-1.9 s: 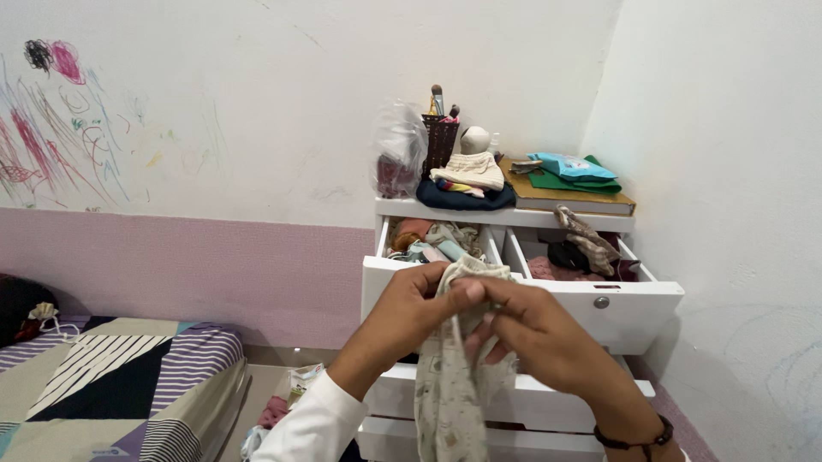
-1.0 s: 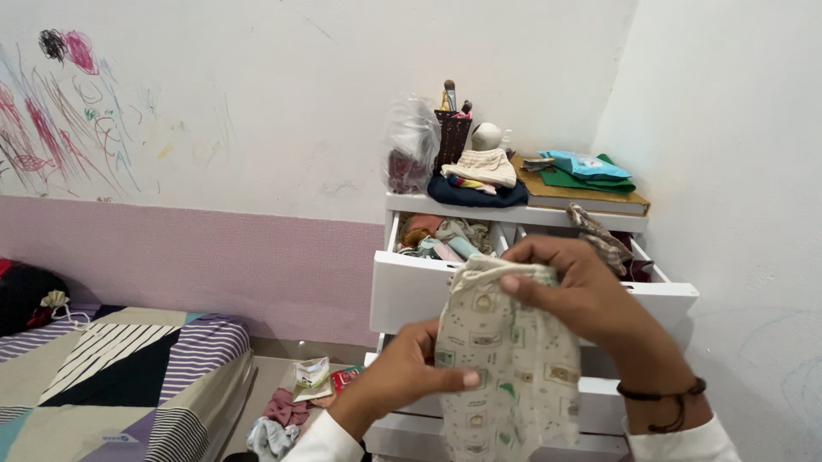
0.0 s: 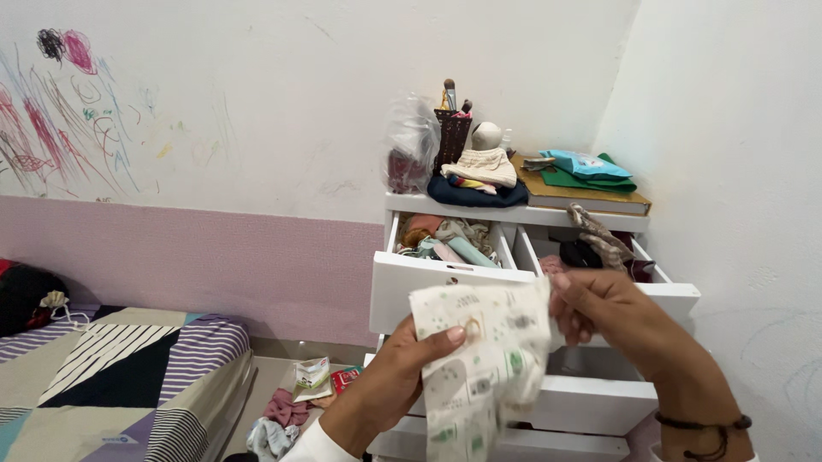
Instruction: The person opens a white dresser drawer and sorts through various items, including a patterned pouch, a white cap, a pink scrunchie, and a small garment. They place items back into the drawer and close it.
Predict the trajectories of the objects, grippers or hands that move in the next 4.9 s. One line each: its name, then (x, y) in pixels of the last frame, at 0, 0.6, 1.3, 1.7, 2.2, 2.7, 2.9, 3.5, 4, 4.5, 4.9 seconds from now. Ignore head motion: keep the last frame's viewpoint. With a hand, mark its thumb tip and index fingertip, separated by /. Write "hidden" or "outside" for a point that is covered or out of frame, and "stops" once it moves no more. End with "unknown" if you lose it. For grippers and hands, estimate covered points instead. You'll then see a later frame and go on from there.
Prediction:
white baby garment with green print: (485, 359) (470, 349) (462, 340) (454, 351) (459, 367) (481, 385) (497, 379) (455, 392) (465, 413) stops
left hand: (460, 330)/(477, 316) (442, 307)/(448, 295) (428, 288)/(421, 275) (443, 314)/(417, 257) (437, 304)/(397, 254) (436, 318)/(413, 276) (439, 396)/(445, 333) (405, 366)/(454, 362) (434, 409)/(459, 384) (439, 351)/(450, 373) (428, 342)/(435, 377)
right hand: (563, 284)/(558, 316) (524, 329)/(497, 298) (512, 313)/(507, 285) (498, 325)/(501, 287) (492, 349)/(501, 308) (493, 348)/(523, 337) (508, 322)/(538, 314) (487, 431)/(514, 406) (475, 399)/(475, 353) (475, 398)/(491, 376) (485, 415)/(486, 377)

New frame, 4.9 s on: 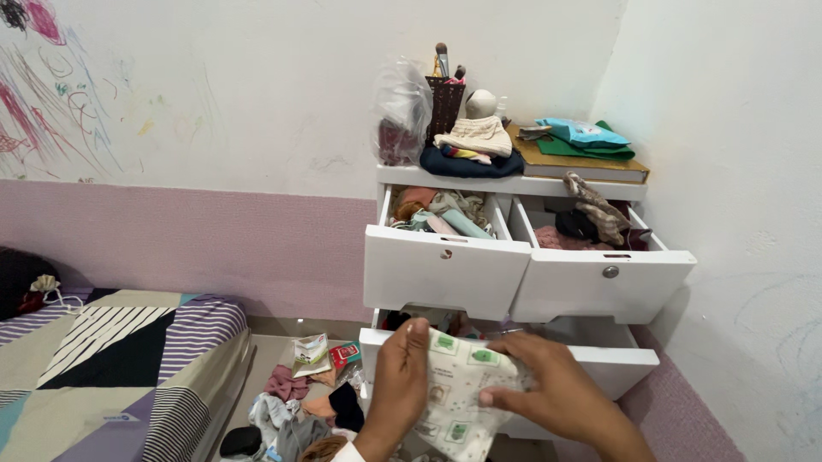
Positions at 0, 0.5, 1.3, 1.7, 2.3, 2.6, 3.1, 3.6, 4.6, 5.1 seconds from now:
white baby garment with green print: (462, 395) (502, 420) (509, 369) (509, 380) (579, 340) (570, 330) (563, 309) (533, 341) (510, 385) (485, 347)
small white drawer with light clothes: (444, 272) (444, 272) (444, 272) (444, 272) (444, 272) (448, 265) (443, 241) (450, 238) stops
small white drawer with dark accessories: (604, 286) (604, 286) (604, 286) (604, 286) (604, 286) (607, 272) (588, 249) stops
wide white drawer: (591, 370) (591, 370) (498, 333) (496, 338) (496, 338) (496, 338) (496, 338) (499, 327) (502, 308) (502, 308)
left hand: (422, 322)/(430, 356) (448, 358)/(453, 385) (439, 341)/(449, 335) (406, 330)/(387, 327) (413, 310)/(362, 278) (420, 287)/(371, 259) (416, 263)/(369, 243) (436, 322)/(424, 322) (436, 415)/(437, 389) (467, 340)/(469, 348)
right hand: (482, 393)/(482, 355) (511, 408)/(511, 402) (521, 358)/(529, 355) (523, 370)/(527, 359) (606, 333)/(614, 327) (596, 317)/(603, 307) (585, 296)/(586, 281) (547, 325)/(547, 325) (523, 387)/(523, 380) (501, 344)/(507, 333)

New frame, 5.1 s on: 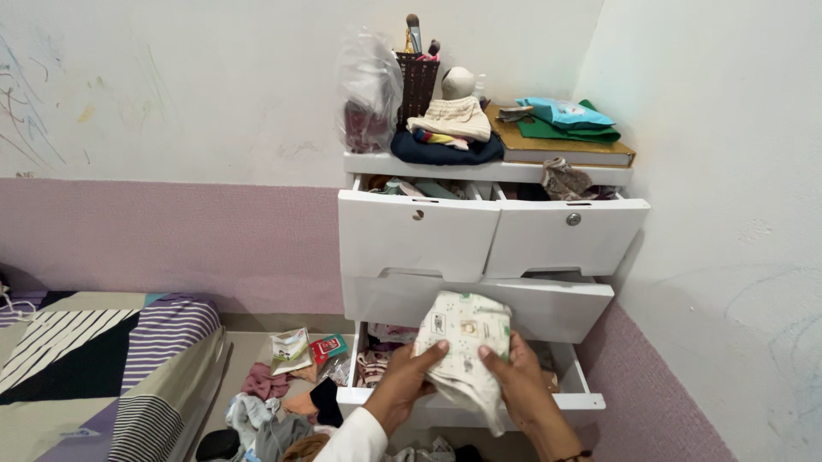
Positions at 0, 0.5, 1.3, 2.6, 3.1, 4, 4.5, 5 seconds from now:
white baby garment with green print: (465, 349) (449, 404) (426, 352) (271, 367) (287, 364) (331, 355) (458, 370) (455, 373)
brown bear-print garment: (547, 379) (547, 379) (527, 376) (383, 343) (370, 375) (388, 372) (398, 371) (398, 371)
left hand: (445, 344)/(449, 350) (434, 372)/(438, 366) (401, 338)/(406, 337) (257, 366)/(285, 354) (273, 365)/(288, 354) (311, 354)/(334, 342) (437, 361)/(444, 358) (440, 367)/(437, 358)
right hand: (481, 347)/(488, 332) (462, 383)/(461, 369) (539, 391)/(540, 372) (405, 318)/(410, 318) (395, 349)/(398, 338) (389, 365)/(377, 361) (491, 368)/(501, 350) (472, 383)/(478, 356)

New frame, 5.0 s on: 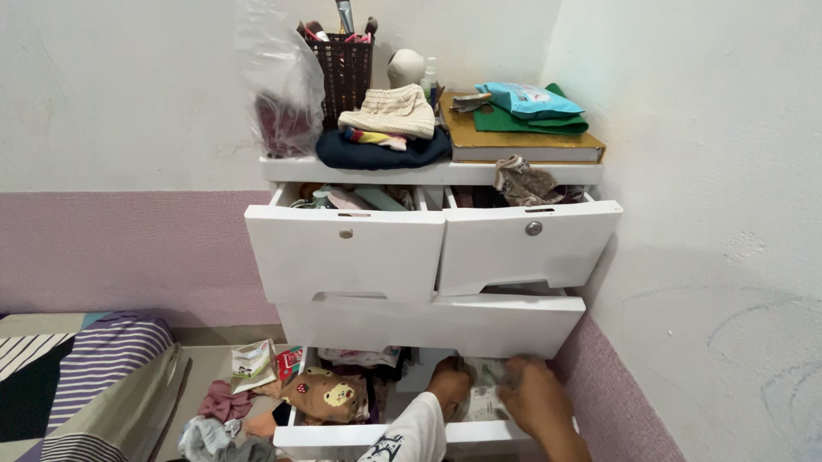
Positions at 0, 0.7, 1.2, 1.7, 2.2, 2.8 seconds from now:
white baby garment with green print: (487, 389) (592, 404) stops
small white drawer with dark accessories: (528, 248) (528, 248) (643, 287) (634, 305) stops
bunch of pink, black and brown fabric accessories: (520, 186) (520, 186) (520, 186) (520, 186) (618, 236) (749, 165)
left hand: (469, 373)/(466, 363) (438, 333)/(444, 326) (459, 248)/(451, 208) (463, 249)/(457, 207) (459, 256)/(455, 209) (458, 260)/(453, 210)
right hand: (503, 395)/(511, 366) (573, 340)/(575, 342) (619, 321)/(620, 315) (594, 341)/(601, 335) (596, 264)/(613, 223) (732, 144)/(741, 146)

